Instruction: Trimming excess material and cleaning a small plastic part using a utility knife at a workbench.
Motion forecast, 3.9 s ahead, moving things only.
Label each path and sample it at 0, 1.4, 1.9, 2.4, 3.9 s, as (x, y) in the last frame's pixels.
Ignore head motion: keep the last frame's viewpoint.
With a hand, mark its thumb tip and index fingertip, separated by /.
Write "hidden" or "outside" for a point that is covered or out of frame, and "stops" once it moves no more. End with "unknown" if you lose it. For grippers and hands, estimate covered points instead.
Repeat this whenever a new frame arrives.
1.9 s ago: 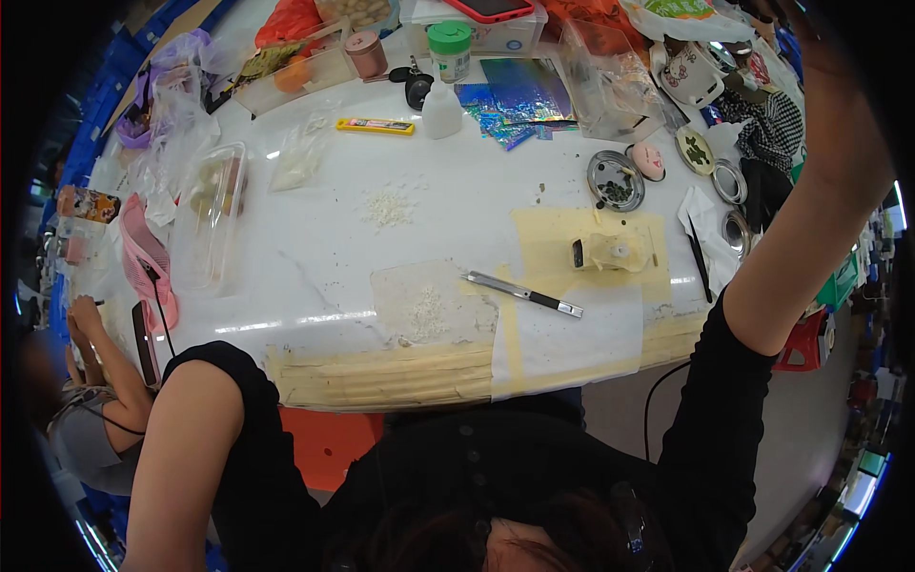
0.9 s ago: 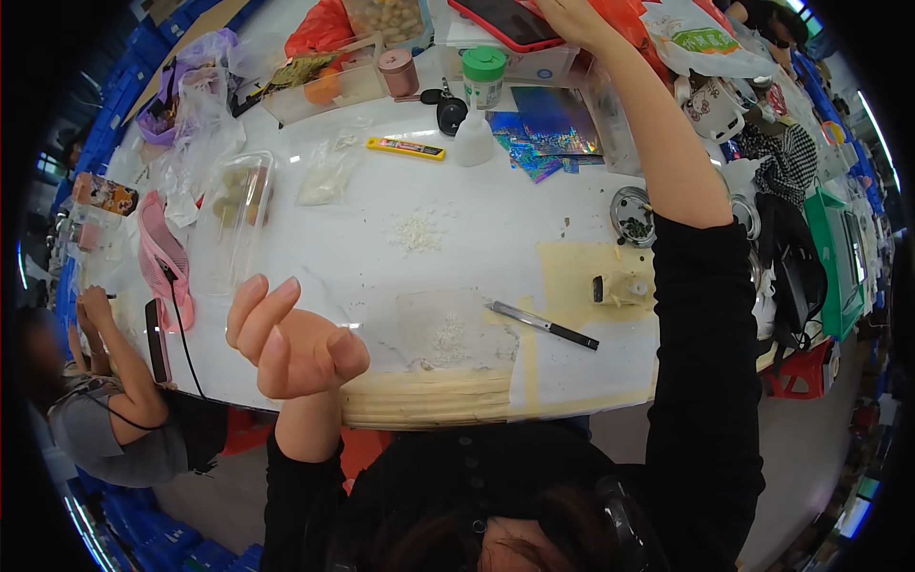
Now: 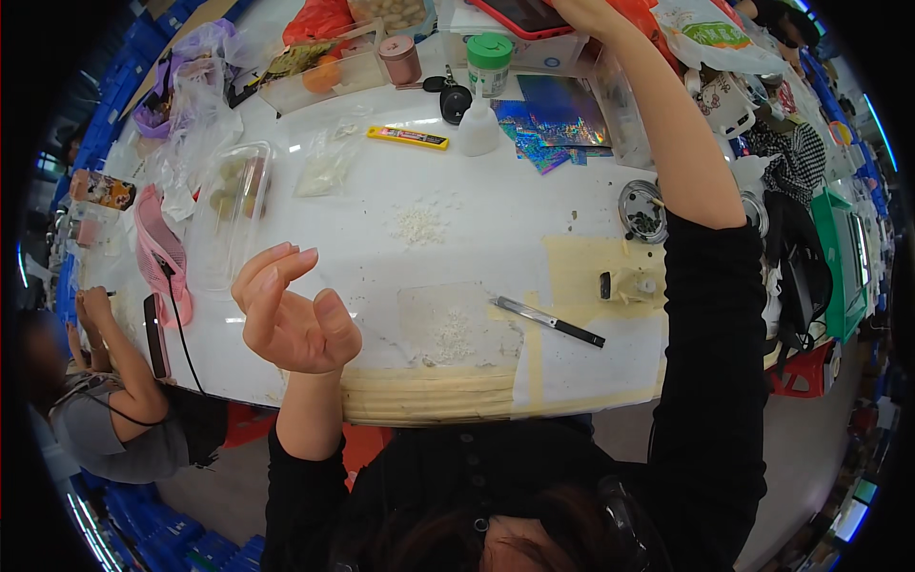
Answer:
left hand: (331, 287)/(272, 272) (424, 450)/(445, 430) (405, 462)/(402, 471) (407, 469)/(414, 439) (519, 419)/(524, 437)

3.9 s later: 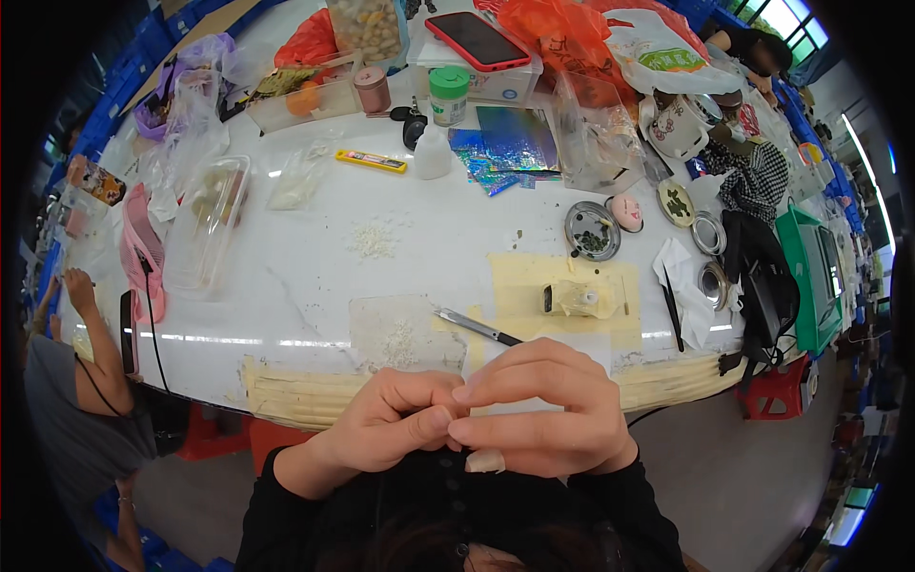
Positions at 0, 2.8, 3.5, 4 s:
right hand: (474, 452)/(467, 424) (489, 39)/(512, 32) (456, 40)/(500, 10) (501, 174)/(505, 156)

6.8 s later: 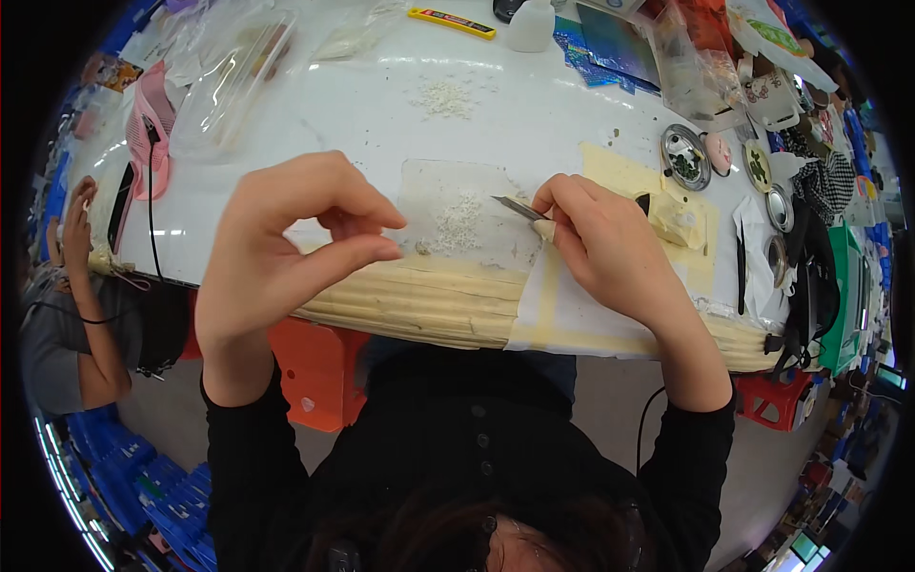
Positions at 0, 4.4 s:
silver and black utility knife: (549, 225) (533, 215)

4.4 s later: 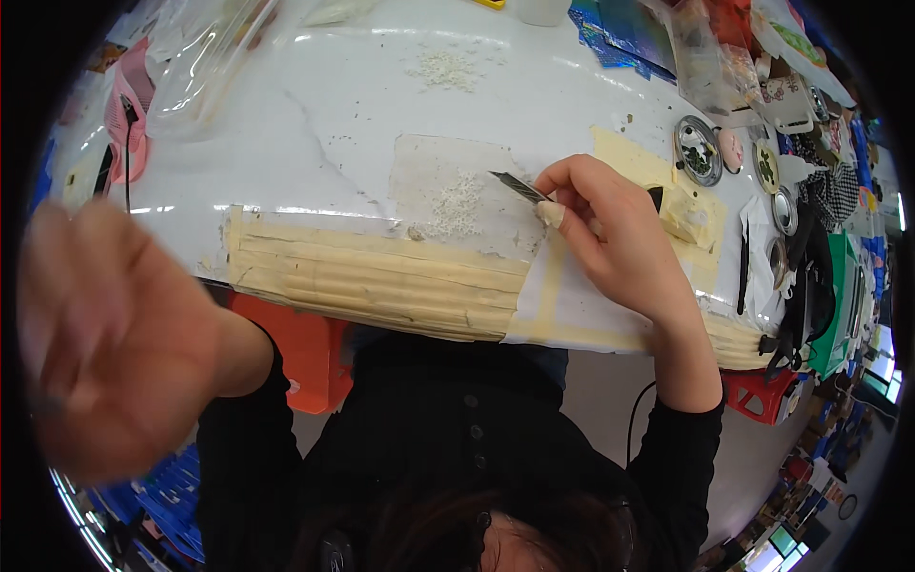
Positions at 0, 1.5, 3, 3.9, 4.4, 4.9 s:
silver and black utility knife: (549, 204) (606, 189) (602, 197) (582, 180) (590, 180) (591, 160)
tiny whitish plastic part: hidden hidden (537, 139) (540, 170) (541, 168) (533, 152)
right hand: (569, 212)/(554, 191) (587, 192)/(581, 158) (575, 193)/(559, 143) (551, 194)/(558, 173) (545, 182)/(555, 166) (557, 173)/(577, 158)

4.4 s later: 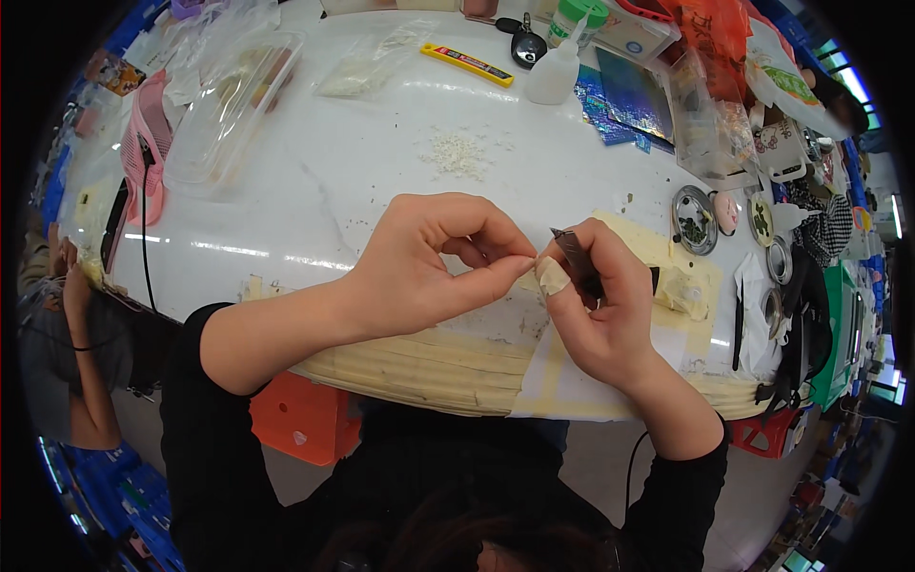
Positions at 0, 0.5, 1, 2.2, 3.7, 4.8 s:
silver and black utility knife: (582, 269) (584, 248) (560, 257) (568, 260) (575, 300) (559, 263)
tiny whitish plastic part: (536, 260) (528, 246) (530, 258) (523, 242) (524, 223) (537, 260)
left hand: (512, 268)/(520, 258) (504, 255)/(518, 241) (502, 254)/(525, 245) (517, 239)/(509, 247) (505, 239)/(511, 224) (502, 263)/(528, 252)
right hand: (540, 273)/(549, 256) (552, 262)/(571, 246) (543, 257)/(572, 258) (549, 267)/(572, 264) (560, 283)/(533, 221) (519, 274)/(558, 267)

